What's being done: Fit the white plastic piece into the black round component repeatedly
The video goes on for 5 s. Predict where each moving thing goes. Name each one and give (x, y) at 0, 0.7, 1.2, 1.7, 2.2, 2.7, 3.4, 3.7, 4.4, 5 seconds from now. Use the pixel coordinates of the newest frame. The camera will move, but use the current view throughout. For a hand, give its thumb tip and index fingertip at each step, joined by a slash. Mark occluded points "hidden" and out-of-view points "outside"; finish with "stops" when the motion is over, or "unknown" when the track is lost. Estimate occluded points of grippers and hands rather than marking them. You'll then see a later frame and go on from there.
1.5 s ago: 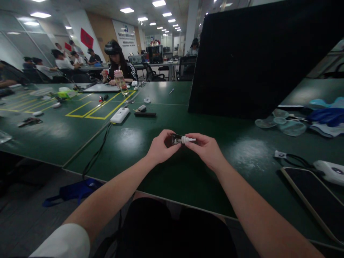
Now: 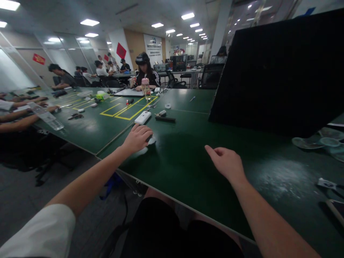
black plastic housing: (174, 140) (157, 128) (202, 146) (175, 126) (185, 132) (192, 144) (194, 149) stops
white plastic piece with shaft: (152, 141) (184, 140) (204, 140) (202, 151) (201, 162) (206, 156) (215, 147) (218, 144) (214, 156) (203, 149)
small white gear disc: (179, 150) (160, 146) (160, 146) (160, 146) (188, 163) (204, 147) (197, 150) stops
left hand: (148, 142)/(154, 135) (160, 127)/(155, 123) (204, 150)/(200, 141) (176, 125)/(173, 124) (187, 134)/(182, 127) (193, 149)/(194, 137) (198, 156)/(199, 144) (196, 153)/(196, 142) (196, 153)/(194, 143) (198, 153)/(195, 145)
right hand: (207, 147)/(210, 156) (200, 156)/(201, 162) (201, 157)/(213, 140) (207, 144)/(209, 136) (190, 159)/(192, 155) (204, 147)/(205, 149) (202, 150)/(201, 147) (214, 142)/(219, 138) (212, 155)/(209, 151) (205, 146)/(203, 142)

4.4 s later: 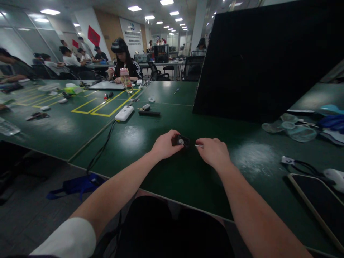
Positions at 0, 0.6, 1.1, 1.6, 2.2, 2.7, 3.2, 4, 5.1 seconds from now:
black plastic housing: (180, 141) (179, 141) (179, 143) (135, 134) (111, 131) (159, 130) (192, 132) (179, 137) (178, 140)
white plastic piece with shaft: (199, 146) (188, 142) (189, 145) (142, 136) (188, 151) (188, 151) (188, 151) (188, 151) (189, 140)
small white gear disc: (181, 142) (181, 142) (182, 144) (156, 142) (128, 140) (128, 140) (128, 140) (184, 139) (180, 143)
left hand: (182, 147)/(180, 136) (184, 146)/(180, 138) (184, 148)/(181, 138) (138, 140)/(138, 129) (115, 131)/(107, 126) (162, 132)/(156, 125) (192, 135)/(188, 126) (181, 142)/(182, 132) (184, 145)/(179, 138)
right hand: (197, 146)/(194, 143) (191, 138)/(188, 135) (212, 126)/(204, 131) (207, 128)/(200, 136) (193, 136)/(191, 144) (202, 131)/(197, 143) (211, 131)/(207, 138) (185, 138)/(184, 138) (188, 140)/(187, 137)

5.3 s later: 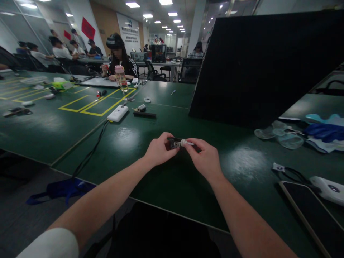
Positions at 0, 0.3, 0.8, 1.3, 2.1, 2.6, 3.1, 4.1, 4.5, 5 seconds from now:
black plastic housing: (174, 143) (173, 143) (176, 145) (143, 136) (119, 127) (167, 131) (170, 135) (177, 145) (177, 146) (176, 148)
white plastic piece with shaft: (185, 143) (185, 145) (185, 147) (152, 137) (123, 136) (155, 145) (188, 154) hidden hidden hidden
small white gear disc: (175, 145) (175, 143) (178, 146) (146, 137) (131, 145) (131, 145) (131, 145) (183, 145) (181, 148) (179, 151)
left hand: (178, 149)/(173, 140) (176, 148)/(173, 139) (179, 151)/(176, 141) (146, 142)/(144, 130) (121, 129)/(115, 122) (169, 133)/(164, 127) unknown
right hand: (186, 145)/(184, 142) (187, 146)/(184, 143) (189, 141)/(188, 147) (201, 137)/(192, 147) (187, 142)/(184, 152) (175, 159)/(181, 144) (184, 155)/(182, 153) (187, 148)/(184, 148) (184, 151)/(181, 152) (182, 152)/(182, 156)

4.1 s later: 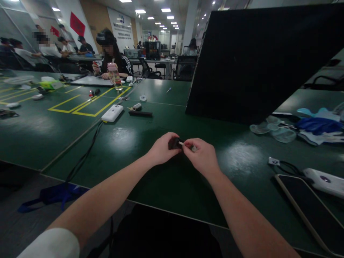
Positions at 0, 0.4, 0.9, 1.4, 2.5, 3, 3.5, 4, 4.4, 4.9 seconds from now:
black plastic housing: (175, 143) (174, 144) (174, 147) (176, 146) (175, 145) (175, 144) (174, 144) (126, 137) (106, 134) (152, 126)
white plastic piece with shaft: hidden hidden hidden (198, 143) (189, 145) (186, 143) (184, 147) (133, 137) (127, 139) hidden
small white gear disc: (181, 143) (179, 146) (178, 149) (178, 147) (175, 146) (176, 145) (176, 145) (145, 144) (120, 143) hidden
left hand: (180, 149)/(179, 138) (178, 151)/(178, 140) (178, 153)/(179, 142) (178, 152)/(178, 141) (177, 149)/(174, 139) (177, 150)/(175, 139) (178, 150)/(176, 139) (126, 141)/(130, 132) (110, 134)/(105, 126) (156, 125)/(150, 122)
right hand: (185, 147)/(182, 146) (182, 149)/(179, 150) (180, 150)/(181, 155) (191, 146)/(191, 135) (189, 146)/(183, 139) (188, 143)/(186, 137) (195, 135)/(195, 144) (186, 145)/(188, 148) (183, 147)/(185, 149) (176, 154)/(180, 146)

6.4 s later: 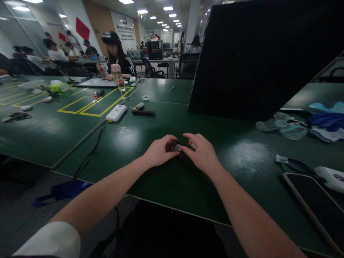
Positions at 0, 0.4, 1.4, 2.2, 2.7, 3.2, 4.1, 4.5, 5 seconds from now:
black plastic housing: (175, 146) (173, 144) (173, 145) (140, 135) (121, 129) (182, 134) (172, 145) (173, 147) (175, 145)
white plastic piece with shaft: (193, 145) (192, 144) (183, 148) (124, 142) (204, 174) (204, 174) (204, 174) (204, 174) (204, 169)
small white gear disc: (178, 148) (175, 145) (175, 146) (148, 143) (130, 141) (130, 141) (181, 146) (179, 145) (173, 145)
left hand: (178, 153)/(177, 140) (175, 150)/(174, 139) (176, 151)/(175, 140) (118, 145)/(125, 135) (123, 130)/(117, 123) (180, 129)/(178, 129) (176, 151)/(176, 139) (178, 155)/(177, 141) (176, 151)/(174, 139)
right hand: (183, 146)/(182, 135) (188, 148)/(185, 137) (205, 130)/(197, 144) (190, 136)/(188, 149) (188, 138)/(188, 151) (178, 158)/(181, 146) (185, 145)/(180, 146) (183, 146)/(181, 147) (199, 169)/(196, 159)

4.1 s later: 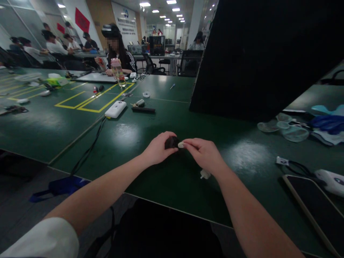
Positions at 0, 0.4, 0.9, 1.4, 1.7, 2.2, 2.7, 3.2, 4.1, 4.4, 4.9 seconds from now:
black plastic housing: (172, 143) (173, 145) (175, 144) (176, 144) (175, 144) (174, 144) (174, 145) (174, 142) (171, 144) (125, 134) (106, 124)
white plastic piece with shaft: (205, 174) (205, 174) (204, 169) (187, 143) (186, 143) (188, 145) (185, 144) (185, 144) (181, 148) (134, 134) (125, 136)
small white gear disc: (181, 145) (179, 144) (173, 143) (177, 146) (176, 146) (176, 144) (176, 145) (176, 143) (172, 146) (147, 141) (115, 135)
left hand: (176, 150)/(176, 138) (178, 154)/(177, 140) (176, 149)/(174, 137) (179, 152)/(176, 140) (179, 152)/(176, 140) (177, 150)/(175, 139) (177, 151)/(175, 139) (177, 149)/(174, 139) (172, 152)/(171, 140) (127, 140)/(129, 127) (111, 127)/(104, 119)
right hand: (185, 144)/(180, 145) (184, 145)/(181, 145) (199, 169)/(197, 158) (186, 143)/(183, 137) (186, 143)/(183, 137) (186, 149)/(184, 138) (189, 145)/(186, 140) (190, 143)/(188, 141) (210, 130)/(201, 143) (200, 132)/(196, 146) (194, 137)/(194, 149)

